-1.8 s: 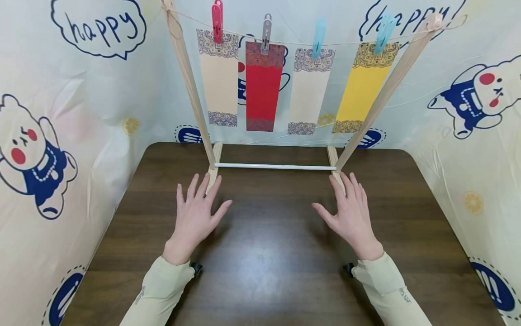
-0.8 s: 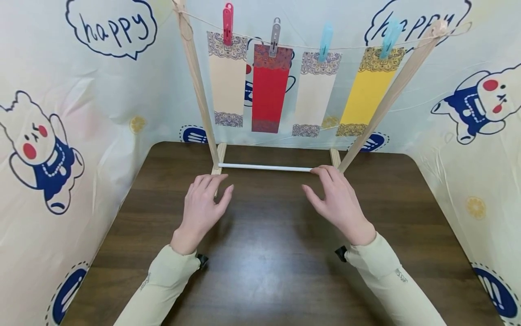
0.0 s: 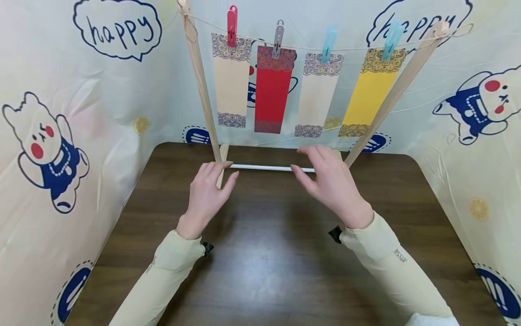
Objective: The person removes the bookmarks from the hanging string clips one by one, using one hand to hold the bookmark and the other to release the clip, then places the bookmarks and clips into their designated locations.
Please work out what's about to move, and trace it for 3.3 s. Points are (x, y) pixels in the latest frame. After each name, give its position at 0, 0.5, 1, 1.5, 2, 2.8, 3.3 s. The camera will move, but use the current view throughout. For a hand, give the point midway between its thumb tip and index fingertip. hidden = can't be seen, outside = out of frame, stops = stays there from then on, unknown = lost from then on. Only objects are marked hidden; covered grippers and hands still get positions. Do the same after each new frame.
left hand: (227, 169) (219, 148) (208, 126) (209, 111) (210, 106) (213, 107) (215, 109)
right hand: (289, 160) (283, 140) (270, 113) (253, 80) (248, 43) (226, 7) (221, 10)

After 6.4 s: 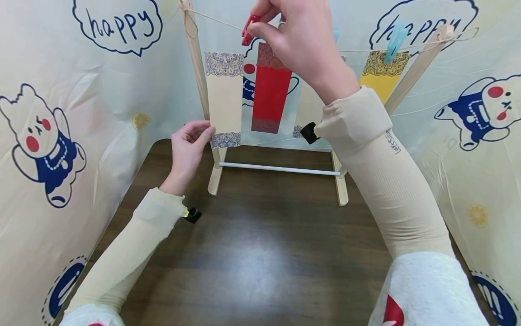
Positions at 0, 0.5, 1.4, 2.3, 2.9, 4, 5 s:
cream bookmark with patterned ends: (225, 101) (227, 111) (229, 130) (233, 159) (235, 175) (232, 191) (227, 201)
red clothespin: (250, 31) (261, 48) (287, 87) (309, 131) (325, 157) (337, 191) (337, 203)
left hand: (206, 125) (205, 134) (207, 152) (210, 178) (212, 193) (210, 206) (208, 212)
right hand: (244, 18) (256, 42) (283, 83) (314, 134) (328, 159) (338, 195) (337, 208)

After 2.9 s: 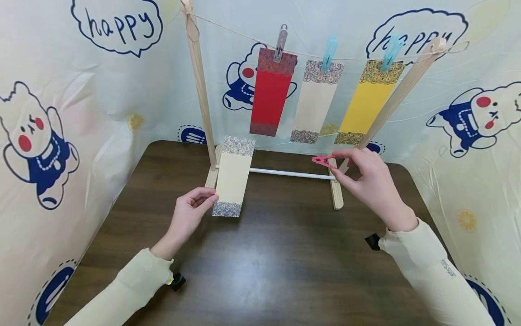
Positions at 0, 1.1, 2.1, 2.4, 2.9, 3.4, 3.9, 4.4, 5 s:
cream bookmark with patterned ends: (233, 177) (229, 194) (222, 203) (221, 206) (220, 208) (223, 208) stops
red clothespin: (323, 161) (332, 194) (330, 206) (330, 207) (331, 210) (333, 215) (333, 218) (333, 220) (334, 222)
left hand: (209, 195) (207, 209) (204, 214) (203, 216) (201, 218) (201, 216) (205, 214) (209, 213) (213, 211)
right hand: (325, 163) (334, 199) (333, 212) (333, 214) (333, 217) (333, 222) (333, 225) (333, 226) (330, 215)

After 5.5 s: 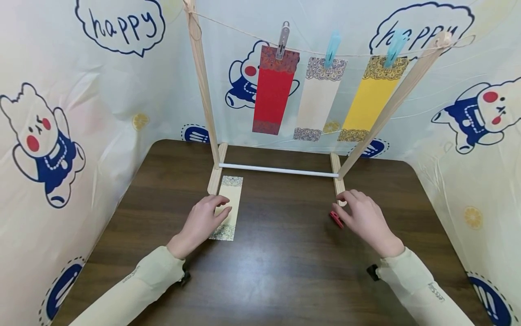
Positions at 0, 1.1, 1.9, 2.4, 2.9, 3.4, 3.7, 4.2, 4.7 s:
left hand: (222, 206) (238, 179) (242, 159) (244, 144) (243, 129) (244, 118) (247, 113) (250, 111) (251, 110)
right hand: (329, 205) (315, 164) (304, 133) (302, 110) (299, 84) (294, 46) (289, 28) (277, 23) (276, 22)

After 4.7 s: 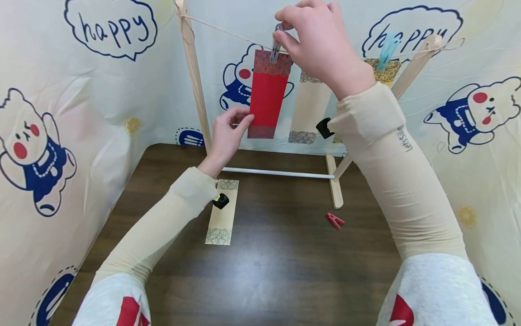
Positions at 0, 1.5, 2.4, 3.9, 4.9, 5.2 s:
red bookmark with patterned ends: (268, 96) (266, 96) (261, 107) (260, 129) (257, 150) (256, 156)
gray clothespin: (277, 44) (278, 38) (293, 47) (308, 102) (319, 128) (319, 137)
left hand: (245, 113) (243, 114) (238, 124) (238, 146) (234, 165) (234, 170)
right hand: (269, 25) (273, 18) (290, 28) (304, 99) (316, 127) (321, 137)

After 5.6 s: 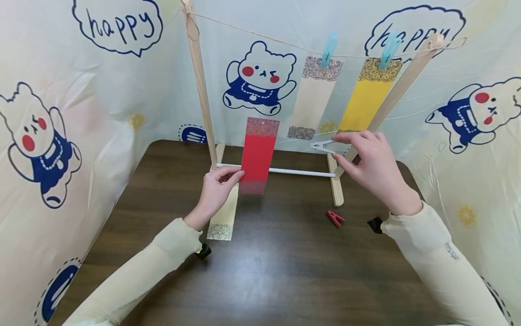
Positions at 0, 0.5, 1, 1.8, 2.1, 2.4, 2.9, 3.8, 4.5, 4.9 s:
red bookmark with patterned ends: (258, 157) (254, 165) (251, 174) (245, 189) (241, 193) (240, 198) (236, 202) (231, 205) stops
gray clothespin: (321, 147) (322, 165) (325, 179) (326, 197) (326, 201) (323, 207) (323, 211) (322, 214) (322, 218) (324, 220)
left hand: (236, 172) (233, 180) (230, 189) (225, 202) (224, 205) (221, 207) (219, 209) (213, 212) stops
right hand: (328, 148) (328, 165) (330, 182) (327, 199) (326, 203) (323, 209) (323, 214) (322, 218) (322, 221) (323, 224)

